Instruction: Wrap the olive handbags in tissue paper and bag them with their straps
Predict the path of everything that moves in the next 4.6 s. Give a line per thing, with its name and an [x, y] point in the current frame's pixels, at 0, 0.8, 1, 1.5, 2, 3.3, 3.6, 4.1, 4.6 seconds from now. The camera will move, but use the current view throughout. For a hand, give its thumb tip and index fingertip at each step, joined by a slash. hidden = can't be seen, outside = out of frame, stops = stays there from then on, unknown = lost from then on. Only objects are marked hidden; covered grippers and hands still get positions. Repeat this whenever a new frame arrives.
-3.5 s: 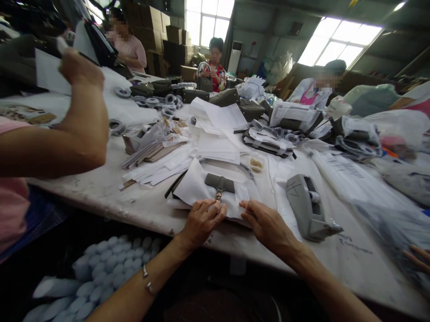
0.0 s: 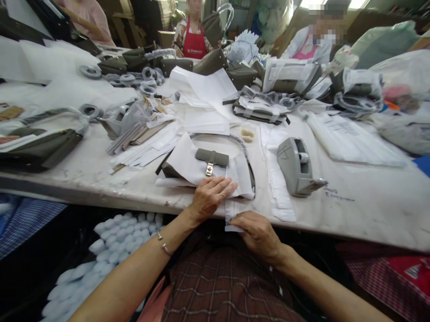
white tissue strip: [232, 197] [231, 180] [232, 180] [231, 191] [233, 185] [235, 175] [235, 175] stops
left hand: [228, 192]/[236, 185] [223, 200]/[233, 192] [221, 201]/[232, 195] [221, 201]/[232, 196] [231, 201]/[232, 196] [236, 193]/[234, 184] [233, 193]/[235, 185] stops
right hand: [241, 224]/[231, 226] [241, 195]/[229, 191] [243, 206]/[229, 193] [237, 212]/[228, 199] [242, 197]/[231, 195] [231, 171]/[235, 174] [241, 169]/[246, 170] [244, 182]/[242, 167] [250, 176]/[242, 167]

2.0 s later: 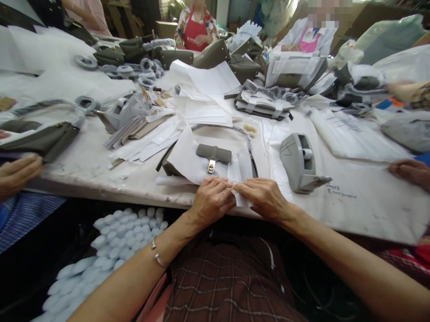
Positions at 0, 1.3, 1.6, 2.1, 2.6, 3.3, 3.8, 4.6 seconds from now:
white tissue strip: [235, 181] [237, 172] [238, 172] [239, 171] [241, 173] [236, 182] [237, 176] [234, 171]
left hand: [234, 197]/[235, 192] [239, 189]/[236, 180] [236, 189]/[237, 181] [234, 188]/[239, 177] [235, 186]/[238, 179] [235, 190]/[239, 184] [236, 183]/[232, 189] [235, 183]/[234, 185]
right hand: [245, 193]/[233, 191] [233, 167]/[237, 170] [243, 165]/[248, 166] [247, 178]/[244, 163] [253, 172]/[244, 163] [247, 191]/[233, 195] [246, 181]/[242, 185] [239, 171]/[239, 176]

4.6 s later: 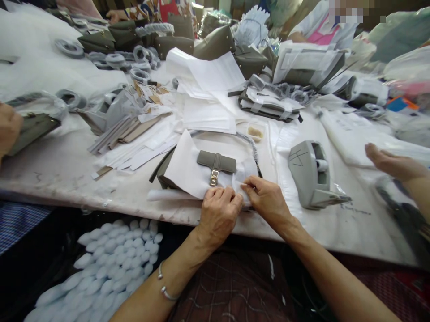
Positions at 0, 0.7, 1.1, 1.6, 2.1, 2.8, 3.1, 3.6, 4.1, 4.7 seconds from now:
white tissue strip: [239, 185] [244, 193] [246, 192] [242, 185] [246, 186] [239, 182] [237, 186] [237, 183] [238, 186] hidden
left hand: [240, 200]/[238, 202] [244, 213]/[245, 199] [243, 214]/[246, 199] [240, 208]/[247, 198] [240, 207]/[246, 198] [243, 211]/[245, 196] [241, 208]/[245, 196] [241, 207]/[245, 196] [243, 207]/[245, 195] [230, 203]/[233, 195]
right hand: [244, 186]/[244, 191] [256, 207]/[252, 207] [272, 216]/[265, 211] [360, 188]/[352, 190] [350, 180]/[351, 184] [267, 194]/[269, 198] [241, 182]/[243, 181] [238, 165]/[231, 156] [237, 166]/[235, 154] [225, 187]/[219, 173]

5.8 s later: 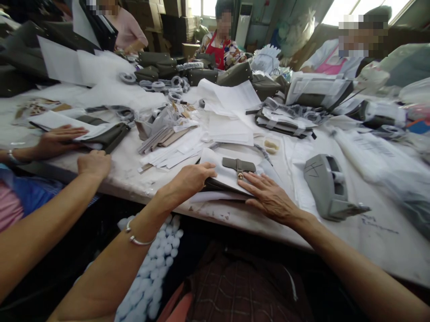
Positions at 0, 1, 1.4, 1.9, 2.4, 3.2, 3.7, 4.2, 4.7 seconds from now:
left hand: [200, 178]/[216, 177] [206, 188]/[213, 184] [203, 191]/[215, 186] [206, 204]/[217, 194] [207, 198]/[215, 188] [206, 198]/[214, 185] [206, 187]/[193, 174] [213, 184]/[201, 176] [209, 189]/[197, 177]
right hand: [248, 199]/[239, 183] [220, 190]/[214, 186] [225, 193]/[215, 186] [228, 197]/[217, 192] [218, 206]/[217, 188] [220, 199]/[216, 184] [217, 204]/[213, 185] [217, 203]/[215, 183] [228, 191]/[218, 180]

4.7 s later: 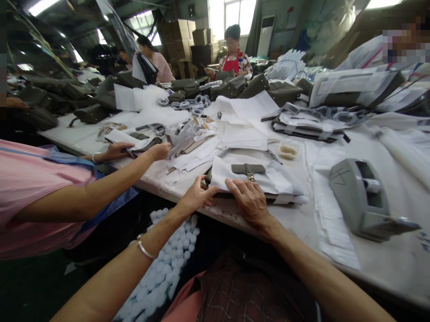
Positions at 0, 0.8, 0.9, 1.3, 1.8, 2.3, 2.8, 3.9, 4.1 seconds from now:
olive handbag in white tissue: [250, 181] [248, 177] [247, 176] [235, 178] [237, 179] [238, 180] [239, 181] [232, 186] [231, 183]
white tissue strip: hidden hidden hidden hidden hidden [332, 223] [329, 223] [219, 202] [222, 189]
left hand: [217, 189]/[209, 178] [220, 188]/[229, 181] [220, 187]/[227, 181] [216, 195]/[223, 192] [213, 196]/[223, 192] [215, 195]/[222, 191] [215, 195]/[223, 191] [213, 197]/[219, 191] [213, 196]/[215, 187]
right hand: [236, 191]/[227, 182] [233, 186]/[228, 178] [231, 186]/[226, 179] [259, 166]/[258, 153] [296, 150]/[300, 145] [324, 193]/[328, 197] [334, 217]/[332, 219] [222, 163]/[224, 163] [223, 158]/[224, 157]

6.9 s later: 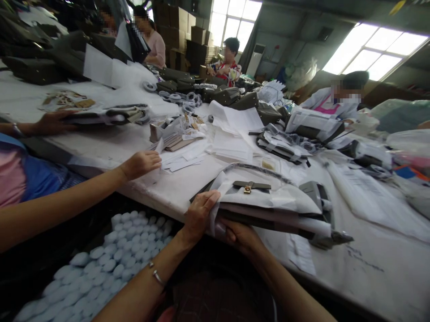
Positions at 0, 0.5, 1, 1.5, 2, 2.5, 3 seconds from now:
olive handbag in white tissue: [259, 201] [253, 201] [247, 192] [247, 192] [248, 192] [248, 190] [246, 188]
white tissue strip: [215, 213] [224, 205] [224, 199] [223, 200] [222, 200] [223, 198] [224, 193]
left hand: [212, 204]/[219, 195] [213, 211]/[229, 203] [215, 205]/[229, 194] stops
right hand: [220, 215]/[232, 237] [266, 220]/[265, 231] [227, 234]/[228, 218] [222, 233]/[222, 232] [226, 220]/[226, 228] [224, 232]/[223, 237] [228, 216]/[232, 217]

